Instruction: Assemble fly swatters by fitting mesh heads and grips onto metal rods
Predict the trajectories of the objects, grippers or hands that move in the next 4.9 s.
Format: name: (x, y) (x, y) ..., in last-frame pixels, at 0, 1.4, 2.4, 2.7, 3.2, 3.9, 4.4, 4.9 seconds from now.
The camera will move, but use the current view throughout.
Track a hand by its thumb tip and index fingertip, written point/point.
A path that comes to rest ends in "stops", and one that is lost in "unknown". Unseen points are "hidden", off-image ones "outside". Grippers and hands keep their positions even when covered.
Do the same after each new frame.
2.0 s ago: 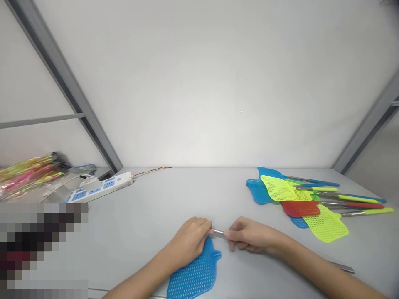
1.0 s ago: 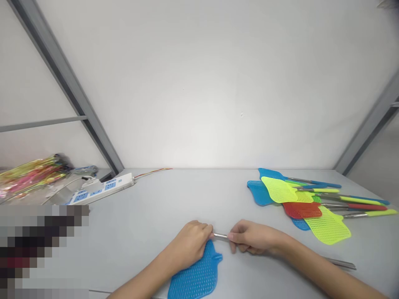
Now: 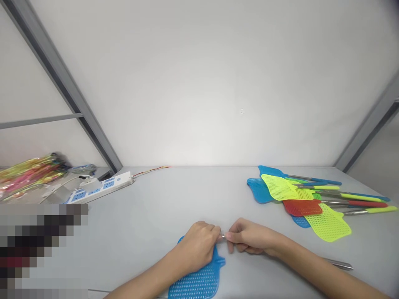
telescopic metal rod: (267, 247) (265, 242) (263, 245) (261, 240) (261, 240) (267, 249) (255, 245) (246, 239)
left hand: (215, 238)/(215, 246) (227, 230)/(226, 239) (210, 233)/(215, 241) (219, 225)/(220, 233) (217, 224)/(212, 239) (217, 237)/(215, 249) (218, 229)/(216, 240) (215, 225)/(218, 231)
right hand: (225, 234)/(232, 252) (229, 223)/(230, 242) (229, 233)/(230, 247) (230, 229)/(230, 243) (231, 231)/(232, 245) (228, 240)/(231, 255) (226, 233)/(226, 248) (227, 227)/(225, 246)

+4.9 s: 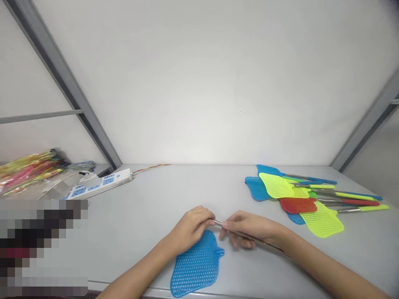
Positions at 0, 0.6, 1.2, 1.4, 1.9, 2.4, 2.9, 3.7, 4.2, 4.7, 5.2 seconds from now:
telescopic metal rod: (242, 234) (229, 215) (226, 213) (225, 211) (221, 218) (210, 216) (208, 220) (210, 222) (212, 223) (211, 223) (211, 218)
left hand: (213, 220)/(215, 226) (188, 194)/(193, 199) (185, 190)/(188, 190) (185, 190)/(184, 183) (194, 192)/(202, 199) (177, 187)/(180, 191) (174, 190)/(169, 205) (180, 192)/(174, 208) (184, 194)/(178, 209) (184, 195)/(178, 211) (179, 189)/(178, 198)
right hand: (224, 222)/(222, 241) (229, 212)/(229, 231) (231, 211)/(232, 227) (230, 210)/(231, 226) (224, 216)/(224, 232) (223, 225)/(222, 237) (222, 225)/(222, 241) (223, 227)/(224, 241) (222, 226)/(222, 241) (221, 225)/(221, 241) (222, 223)/(220, 238)

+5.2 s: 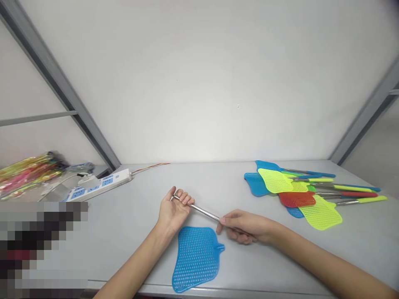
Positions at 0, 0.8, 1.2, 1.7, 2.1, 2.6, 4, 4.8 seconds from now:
telescopic metal rod: (211, 215) (202, 224) (203, 225) (205, 227) (209, 228) (208, 224) (204, 226) (208, 228)
left hand: (178, 188)/(177, 197) (167, 192)/(161, 202) (172, 194)/(166, 205) (175, 196)/(170, 207) (183, 198)/(179, 209) (182, 193)/(178, 202) (173, 194)/(169, 206) (179, 196)/(176, 209)
right hand: (222, 220)/(220, 234) (218, 228)/(224, 245) (218, 231)/(225, 248) (218, 230)/(224, 248) (219, 229)/(224, 247) (219, 225)/(224, 246) (217, 235)/(222, 247) (217, 234)/(223, 246)

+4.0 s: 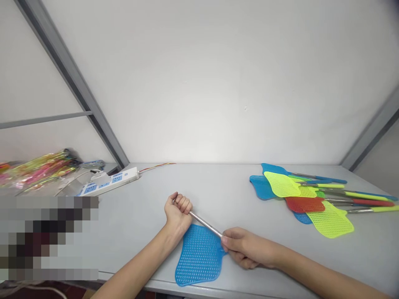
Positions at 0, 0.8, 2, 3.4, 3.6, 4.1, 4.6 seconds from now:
telescopic metal rod: (208, 226) (212, 228) (210, 224) (213, 229) (213, 229) (214, 231) (215, 226)
left hand: (179, 193)/(175, 205) (185, 195)/(181, 207) (174, 189)/(173, 194) (185, 196)/(182, 205) (186, 197)/(182, 207) (191, 199)/(187, 210) (190, 194)/(188, 202)

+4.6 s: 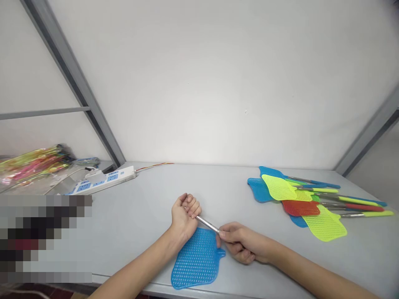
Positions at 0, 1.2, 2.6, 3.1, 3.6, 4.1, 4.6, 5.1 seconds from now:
telescopic metal rod: (213, 228) (219, 215) (223, 218) (222, 216) (222, 213) (223, 214) (224, 217) (227, 219)
left hand: (189, 195)/(186, 203) (201, 191)/(207, 194) (209, 199)/(212, 204) (206, 194)/(214, 200) (203, 193)/(215, 197) (203, 192)/(209, 194) (205, 192)/(209, 198) (205, 193)/(209, 198)
right hand: (222, 234)/(221, 246) (227, 217)/(226, 232) (229, 219)/(231, 232) (228, 217)/(230, 231) (228, 213)/(230, 227) (228, 213)/(229, 228) (227, 214)/(227, 229) (227, 213)/(225, 229)

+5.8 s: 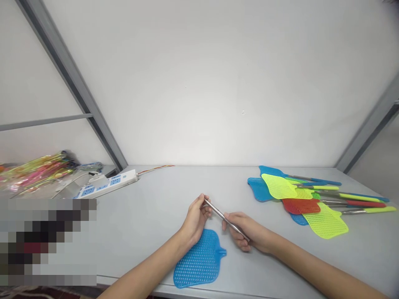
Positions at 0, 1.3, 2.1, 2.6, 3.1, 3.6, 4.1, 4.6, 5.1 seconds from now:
blue mesh swatter head: (199, 258) (199, 258) (199, 258) (199, 260) (203, 252) (196, 220) (193, 215) stops
telescopic metal rod: (226, 219) (226, 221) (226, 221) (227, 205) (230, 205) (231, 205) (234, 205) (238, 210) (237, 210)
left hand: (206, 194)/(208, 199) (206, 197)/(208, 200) (206, 197)/(209, 201) (234, 253)/(236, 227) (230, 243)/(235, 233) (219, 225)/(232, 225) (215, 216)/(213, 204) (213, 215)/(213, 203) (212, 212)/(201, 195)
right hand: (226, 213)/(224, 229) (225, 216)/(224, 230) (226, 217)/(225, 230) (233, 208)/(232, 216) (234, 206)/(232, 215) (234, 205)/(233, 214) (236, 206)/(234, 213) (242, 212)/(237, 213) (241, 211)/(235, 212)

